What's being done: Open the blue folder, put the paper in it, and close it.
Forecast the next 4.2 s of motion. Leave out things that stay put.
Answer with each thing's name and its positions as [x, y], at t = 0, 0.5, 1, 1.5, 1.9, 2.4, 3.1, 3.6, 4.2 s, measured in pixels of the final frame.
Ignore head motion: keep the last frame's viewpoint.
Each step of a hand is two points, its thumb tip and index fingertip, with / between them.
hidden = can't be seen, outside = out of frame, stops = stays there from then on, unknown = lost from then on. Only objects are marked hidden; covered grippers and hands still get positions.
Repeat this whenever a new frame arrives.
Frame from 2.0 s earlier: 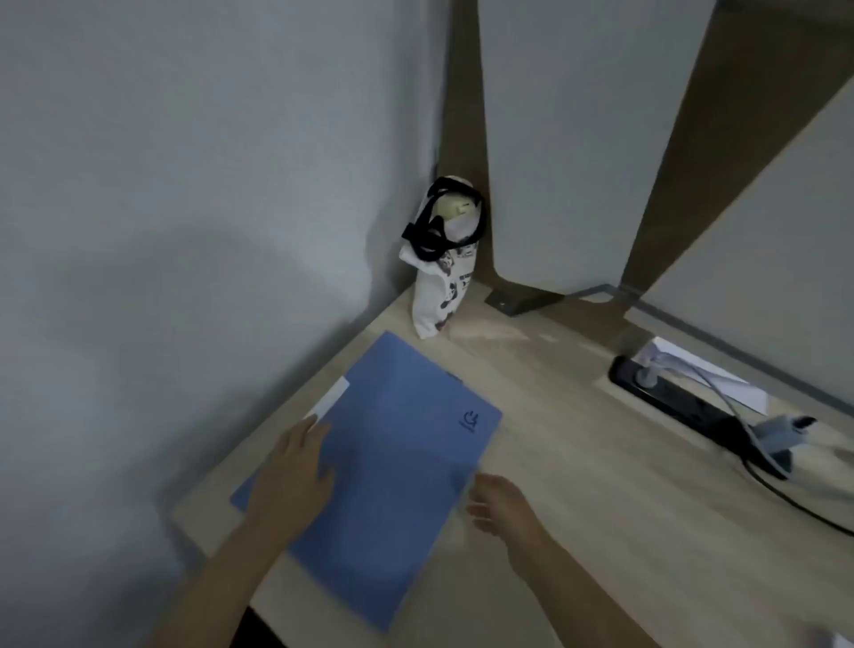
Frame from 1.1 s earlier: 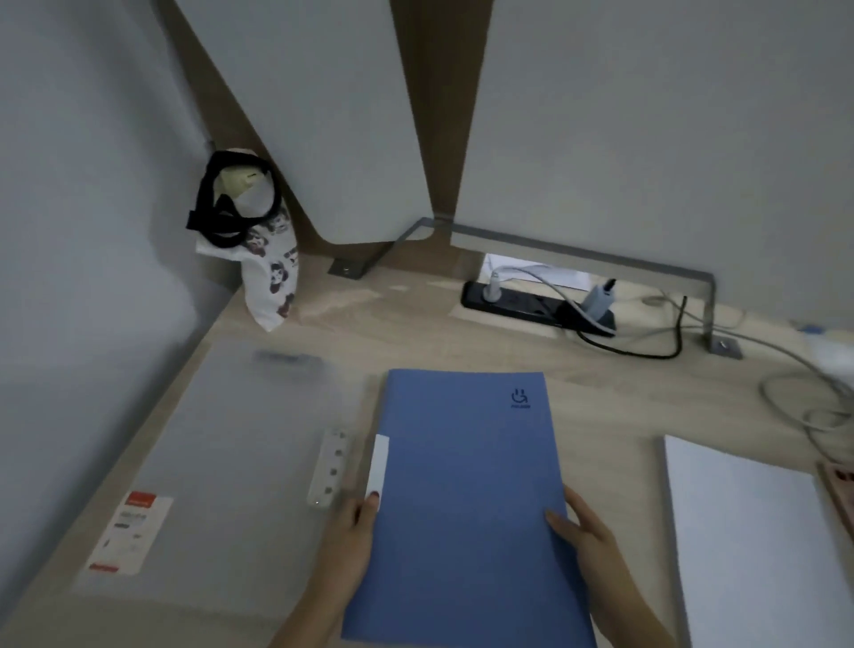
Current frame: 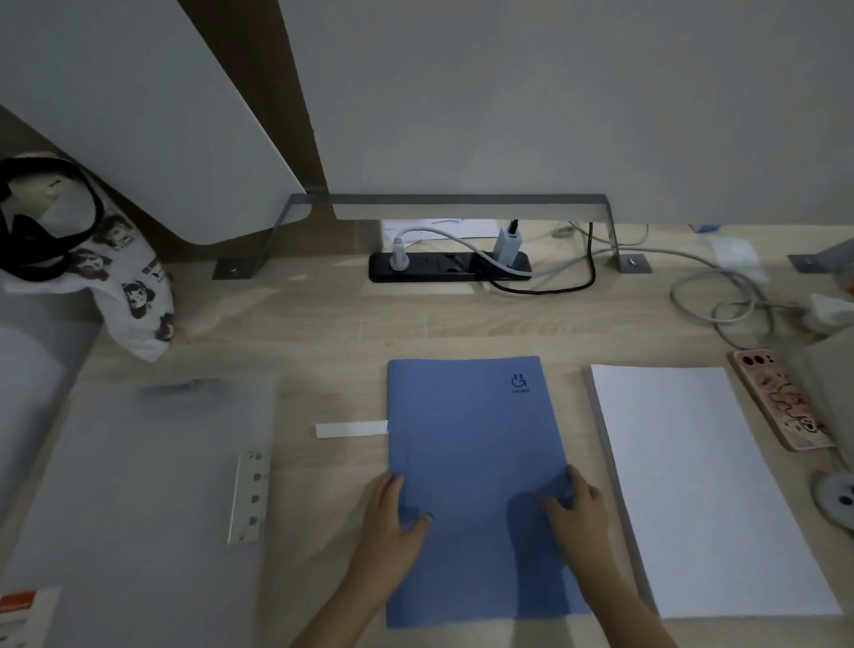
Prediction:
blue folder: [480, 484] [492, 478] [426, 475] [423, 480] [409, 487] [368, 482] stops
white paper sheets: [697, 481] [697, 481] [697, 481] [697, 481] [697, 481] [697, 481] [724, 474] [756, 479] [749, 479]
left hand: [427, 507]/[402, 465] [397, 423]/[447, 437] [281, 458]/[290, 462] [425, 471]/[423, 441] [416, 480]/[407, 457] [620, 489]/[599, 458] [627, 461]/[632, 465] [666, 463]/[691, 466] [660, 470]/[646, 458]
right hand: [552, 504]/[562, 465] [468, 465]/[441, 445] [396, 537]/[427, 461] [398, 514]/[419, 489] [524, 516]/[496, 503] [670, 481]/[661, 454] [650, 471]/[645, 449] [673, 467]/[657, 452] [683, 469]/[662, 463]

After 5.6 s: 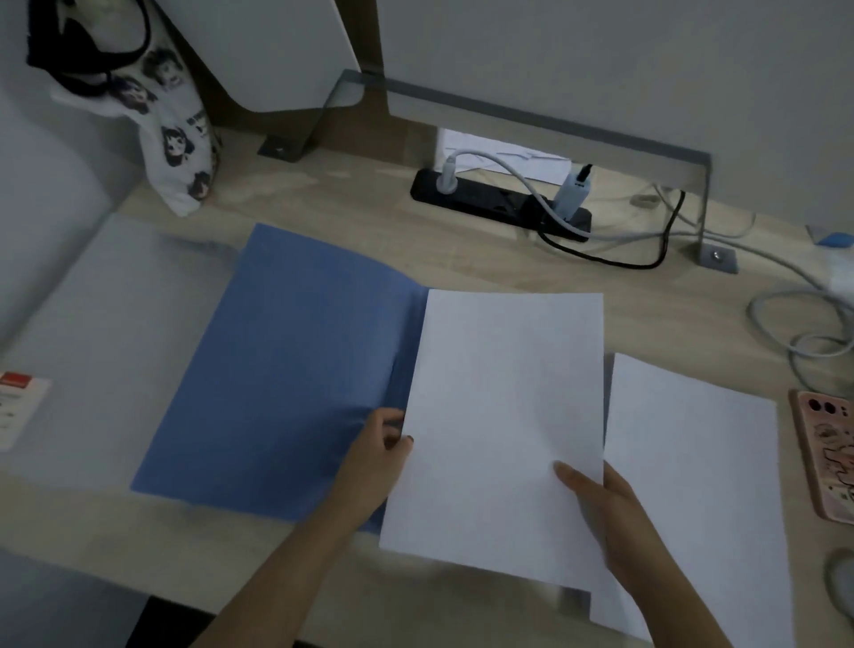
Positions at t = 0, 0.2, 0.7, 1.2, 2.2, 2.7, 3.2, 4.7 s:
blue folder: [334, 387] [339, 387] [349, 391] [347, 385] [400, 388] [498, 424] [485, 428] [477, 445]
white paper sheets: [504, 428] [492, 420] [487, 423] [487, 424] [484, 430] hidden hidden hidden
left hand: [409, 432]/[409, 413] [377, 448]/[392, 424] [388, 488]/[392, 449] [378, 483]/[393, 447] [377, 465]/[373, 461] [412, 437]/[412, 432] [404, 442]/[414, 440] [393, 416]/[403, 426]
right hand: [554, 466]/[547, 454] [539, 455]/[537, 447] [532, 459]/[533, 451] [532, 454]/[533, 444] [529, 454]/[527, 443] unknown

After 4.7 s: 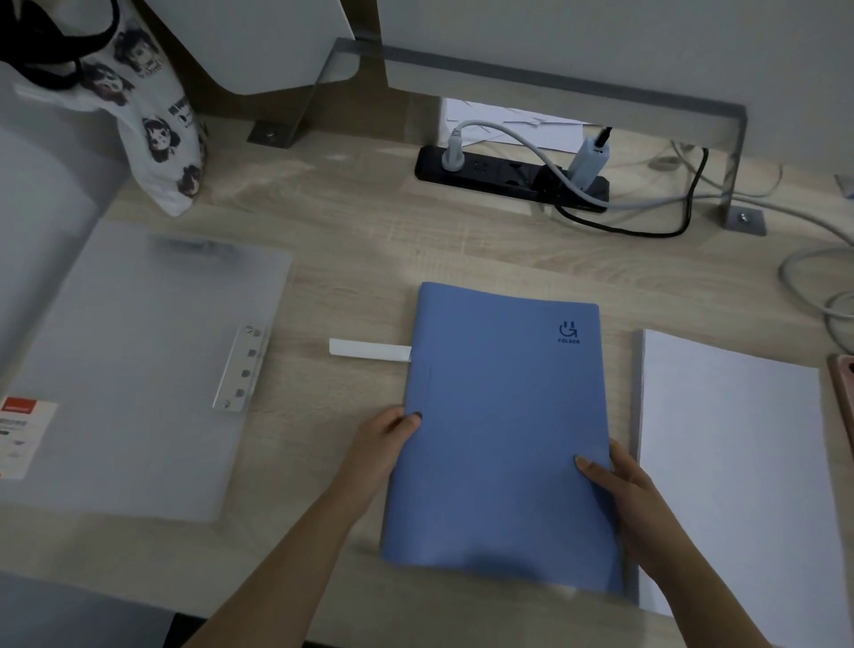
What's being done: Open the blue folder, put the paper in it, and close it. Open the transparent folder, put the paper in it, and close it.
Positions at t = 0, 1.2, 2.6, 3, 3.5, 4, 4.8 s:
blue folder: [507, 434] [492, 422] [422, 383] [385, 390] [369, 393] stops
transparent folder with metal clips: [133, 371] [133, 371] [133, 371] [133, 371] [135, 372] [115, 379] [477, 428]
left hand: [420, 413]/[430, 422] [422, 351]/[396, 359] [376, 375]/[355, 335] [343, 395]/[322, 356] [126, 377]/[55, 354] [35, 346]/[40, 391] [410, 384]/[396, 388]
right hand: [573, 454]/[569, 428] [554, 456]/[552, 420] [477, 426]/[497, 369] [467, 423]/[487, 380] [278, 396]/[281, 373] [231, 423]/[226, 396] [572, 486]/[581, 448]

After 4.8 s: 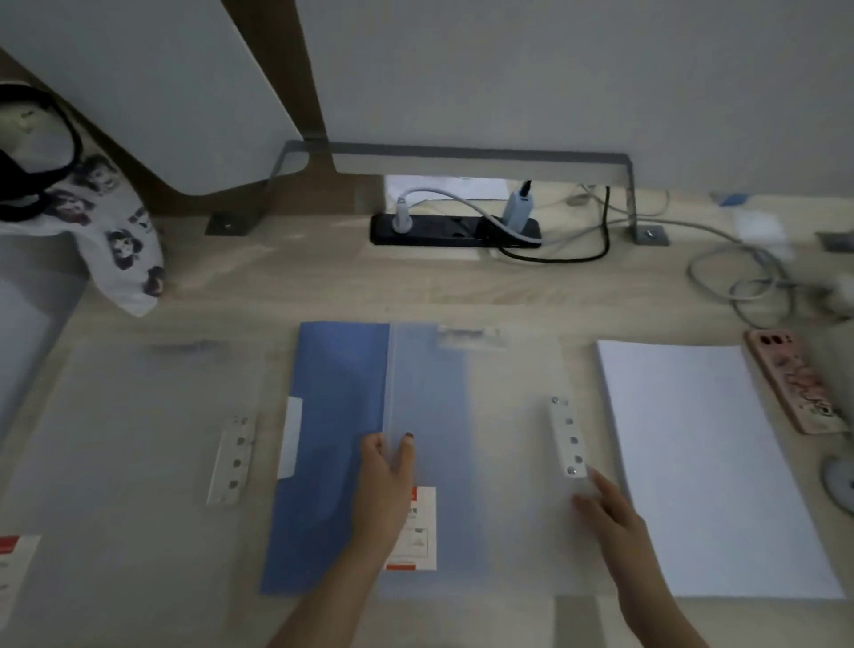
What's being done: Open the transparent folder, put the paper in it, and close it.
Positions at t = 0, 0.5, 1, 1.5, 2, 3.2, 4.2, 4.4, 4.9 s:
transparent folder with metal clips: [480, 461] [478, 452] [358, 464] [375, 453] [373, 449] [387, 444] [387, 434] [388, 441] [382, 445]
left hand: [408, 434]/[395, 441] [434, 427]/[420, 417] [171, 434]/[196, 415] [153, 487]/[176, 468] [148, 436]/[180, 434] [430, 388]/[411, 354] [428, 387]/[411, 349] [424, 387]/[409, 351] [561, 407]/[549, 383]
right hand: [574, 495]/[573, 458] [578, 474]/[535, 427] [319, 492]/[327, 433] [365, 509]/[402, 420] [373, 508]/[398, 421] [442, 352]/[448, 318] [541, 333]/[541, 319] [553, 356]/[546, 342] [676, 410]/[659, 394]

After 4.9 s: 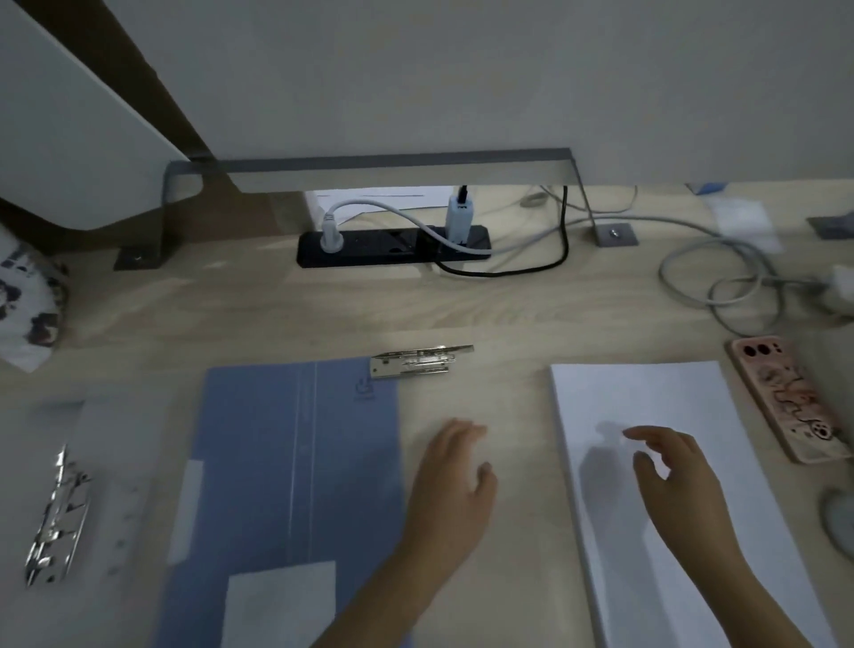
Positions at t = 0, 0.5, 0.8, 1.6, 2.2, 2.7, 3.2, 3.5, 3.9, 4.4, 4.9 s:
white paper sheets: [674, 501] [674, 501] [671, 488] [689, 499] [696, 504] [680, 504] [686, 503] [692, 504] [674, 505] [547, 496] [441, 518]
left hand: [489, 463]/[488, 424] [591, 474]/[589, 482] [591, 470]/[595, 468] [607, 485]/[617, 463] [604, 496]/[596, 466] [614, 476]/[582, 463] [617, 496]/[579, 442] [665, 495]/[586, 451] [602, 477]/[585, 460] [470, 493]/[463, 457] [352, 499]/[345, 489]
right hand: [638, 451]/[620, 430] [620, 495]/[613, 448] [607, 479]/[613, 445] [619, 484]/[613, 442] [631, 478]/[613, 450] [639, 477]/[619, 449] [636, 480]/[613, 452] [635, 482]/[615, 451] [636, 483]/[613, 457] [630, 470]/[624, 476] [503, 480]/[502, 500]

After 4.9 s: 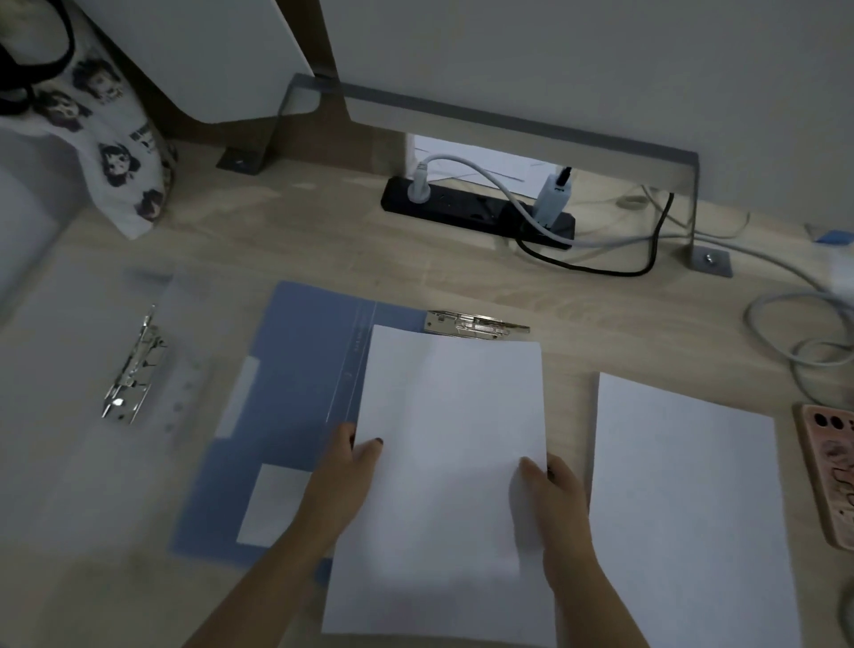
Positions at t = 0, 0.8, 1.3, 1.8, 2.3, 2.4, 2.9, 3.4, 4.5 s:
white paper sheets: [451, 478] [442, 453] [440, 453] [440, 452] [442, 453] [444, 454] [443, 449] [442, 445] [434, 449]
left hand: [380, 433]/[374, 423] [366, 404]/[359, 413] [363, 405]/[354, 411] [362, 405]/[350, 370] [402, 424]/[391, 377] [402, 424]/[391, 377] [402, 424]/[392, 376] [403, 423]/[392, 376] [464, 431]/[467, 395]
right hand: [522, 462]/[517, 480] [519, 445]/[509, 460] [516, 441]/[514, 456] [505, 446]/[535, 441] [495, 381]/[510, 359] [504, 348]/[505, 341] [483, 328]/[463, 286] [452, 342]/[441, 295] [630, 486]/[635, 456]

